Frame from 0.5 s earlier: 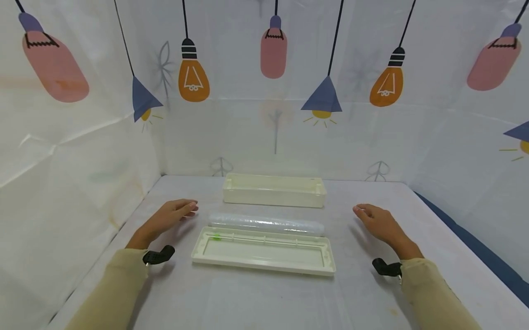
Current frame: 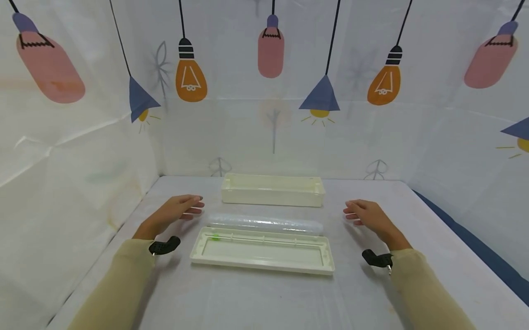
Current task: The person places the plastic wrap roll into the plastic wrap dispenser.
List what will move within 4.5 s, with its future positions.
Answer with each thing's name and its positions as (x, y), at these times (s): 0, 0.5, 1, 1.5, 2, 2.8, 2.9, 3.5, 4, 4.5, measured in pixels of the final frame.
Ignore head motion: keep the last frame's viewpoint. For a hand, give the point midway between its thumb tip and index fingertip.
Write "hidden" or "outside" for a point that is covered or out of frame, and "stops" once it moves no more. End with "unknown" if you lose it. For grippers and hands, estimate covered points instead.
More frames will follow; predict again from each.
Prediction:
cream plastic dispenser box: (273, 191) (273, 191) (273, 191) (272, 190) (272, 190) (272, 191) (271, 192) (268, 195) (266, 200) (266, 202)
left hand: (198, 201) (207, 195) (212, 192) (218, 189) (219, 189) (220, 190) (220, 190) (214, 194) (210, 198) (208, 201)
right hand: (349, 206) (336, 199) (331, 195) (328, 194) (325, 192) (324, 194) (324, 194) (322, 198) (321, 203) (322, 203)

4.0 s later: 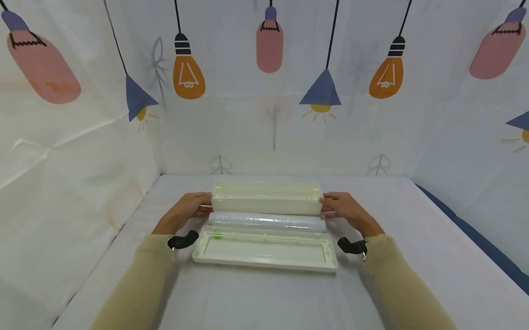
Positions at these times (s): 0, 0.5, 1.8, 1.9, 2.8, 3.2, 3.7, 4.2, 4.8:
left hand: (210, 197) (209, 199) (204, 206) (205, 208) (207, 219) (209, 221) (210, 221) (208, 218) (207, 211)
right hand: (323, 200) (324, 200) (327, 206) (329, 208) (325, 223) (324, 225) (323, 225) (323, 223) (326, 216)

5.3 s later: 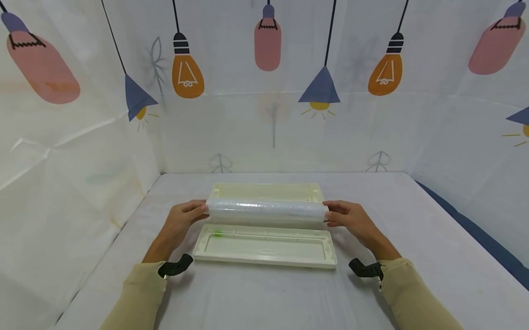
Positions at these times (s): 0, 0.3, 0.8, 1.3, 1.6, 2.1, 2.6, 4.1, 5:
plastic wrap roll: (266, 210) (267, 209) (269, 206) (269, 199) (269, 195) (269, 190) (268, 186) stops
left hand: (207, 207) (208, 207) (209, 206) (210, 201) (209, 195) (211, 188) stops
right hand: (325, 211) (326, 209) (328, 204) (330, 196) (329, 191) (328, 185) (323, 183) (317, 182) (316, 183)

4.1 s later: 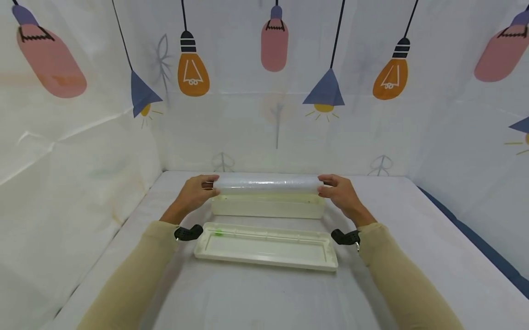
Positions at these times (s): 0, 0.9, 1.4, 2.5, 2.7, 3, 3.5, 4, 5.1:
plastic wrap roll: (268, 184) (268, 186) (268, 191) (269, 193) stops
left hand: (218, 185) (217, 188) (218, 191) (222, 195) (222, 195) (221, 195) (221, 196) (219, 194) (210, 214)
right hand: (320, 184) (319, 184) (318, 185) (317, 191) (317, 192) (317, 192) (319, 190) (324, 191) (330, 219)

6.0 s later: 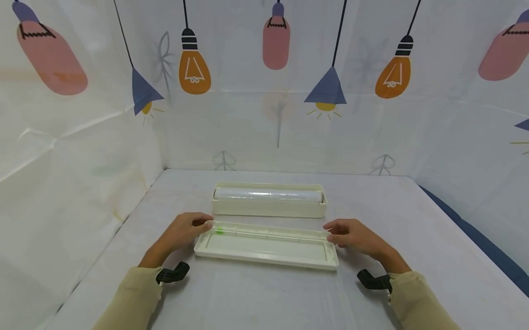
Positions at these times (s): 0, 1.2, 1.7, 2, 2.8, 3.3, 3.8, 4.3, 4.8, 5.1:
cream dispenser lid with green label: (267, 245) (271, 234) (272, 227) (272, 223) (273, 213) (274, 209) (275, 203) (274, 197) (273, 192) (273, 191)
left hand: (211, 224) (209, 214) (210, 210) (211, 206) (210, 201) (210, 200) (208, 196) (207, 191) stops
right hand: (328, 236) (336, 220) (338, 211) (338, 212) (340, 206) (343, 202) (344, 199) (344, 193) (342, 189) (342, 189)

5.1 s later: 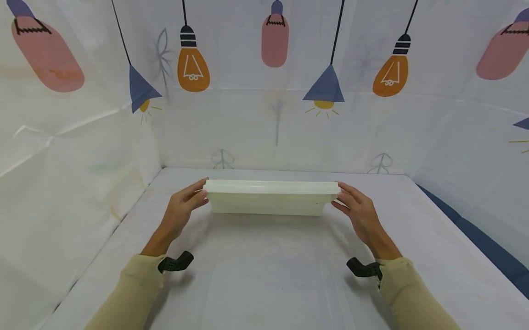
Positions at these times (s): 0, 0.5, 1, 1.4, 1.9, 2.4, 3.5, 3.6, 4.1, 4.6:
left hand: (205, 186) (206, 184) (209, 186) (211, 186) (211, 189) (211, 193) (212, 195) (211, 196) (214, 194) (213, 187)
right hand: (340, 187) (338, 187) (336, 189) (335, 189) (331, 192) (326, 196) stops

